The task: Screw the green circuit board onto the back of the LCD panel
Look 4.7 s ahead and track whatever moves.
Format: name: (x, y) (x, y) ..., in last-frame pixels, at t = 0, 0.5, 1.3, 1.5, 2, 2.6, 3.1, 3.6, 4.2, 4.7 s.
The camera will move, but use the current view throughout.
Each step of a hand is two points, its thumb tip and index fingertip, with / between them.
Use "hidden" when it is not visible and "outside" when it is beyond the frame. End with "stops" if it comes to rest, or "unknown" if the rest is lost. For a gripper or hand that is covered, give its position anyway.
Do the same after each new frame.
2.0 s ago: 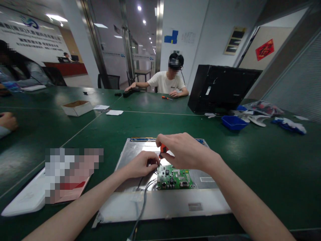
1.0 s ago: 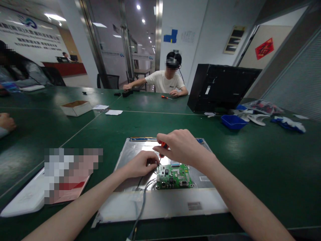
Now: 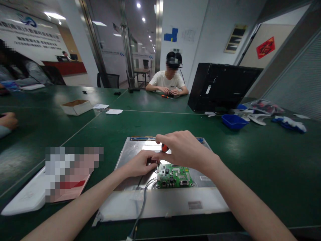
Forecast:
right hand: (156, 154)/(160, 147) (162, 154)/(157, 146) (156, 148)/(162, 147) (161, 151)/(159, 145) (163, 149)/(163, 146) (161, 148)/(162, 145) (162, 152)/(160, 146) (165, 154)/(162, 149) (159, 156)/(161, 150) (157, 152)/(162, 148)

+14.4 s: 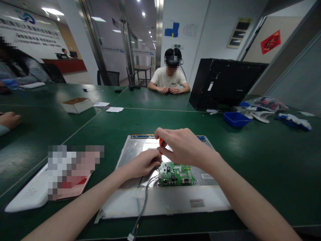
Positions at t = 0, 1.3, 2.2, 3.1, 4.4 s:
orange-handled screwdriver: (162, 144) (163, 142) (164, 141) (171, 135) (170, 141)
left hand: (160, 163)/(162, 161) (159, 163)/(161, 164) (158, 164)/(161, 163) (156, 155)/(159, 156) (161, 187)/(161, 186)
right hand: (162, 145)/(159, 141) (161, 145)/(160, 139) (160, 143)/(161, 136) (165, 136)/(168, 128) (164, 145)/(165, 136)

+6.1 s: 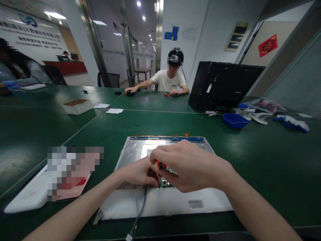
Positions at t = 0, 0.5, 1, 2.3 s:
right hand: (162, 173)/(160, 170) (165, 173)/(161, 169) (163, 176)/(161, 172) (166, 176)/(167, 172)

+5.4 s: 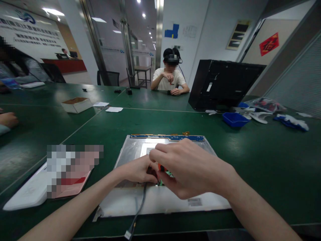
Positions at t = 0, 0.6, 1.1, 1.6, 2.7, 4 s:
orange-handled screwdriver: (161, 168) (163, 164) (163, 166) (162, 164) (164, 161) (162, 165)
right hand: (161, 173)/(161, 169) (164, 171)/(160, 166) (164, 173)/(163, 170) (161, 172)/(161, 167) (162, 167)/(157, 162) (162, 173)/(161, 167)

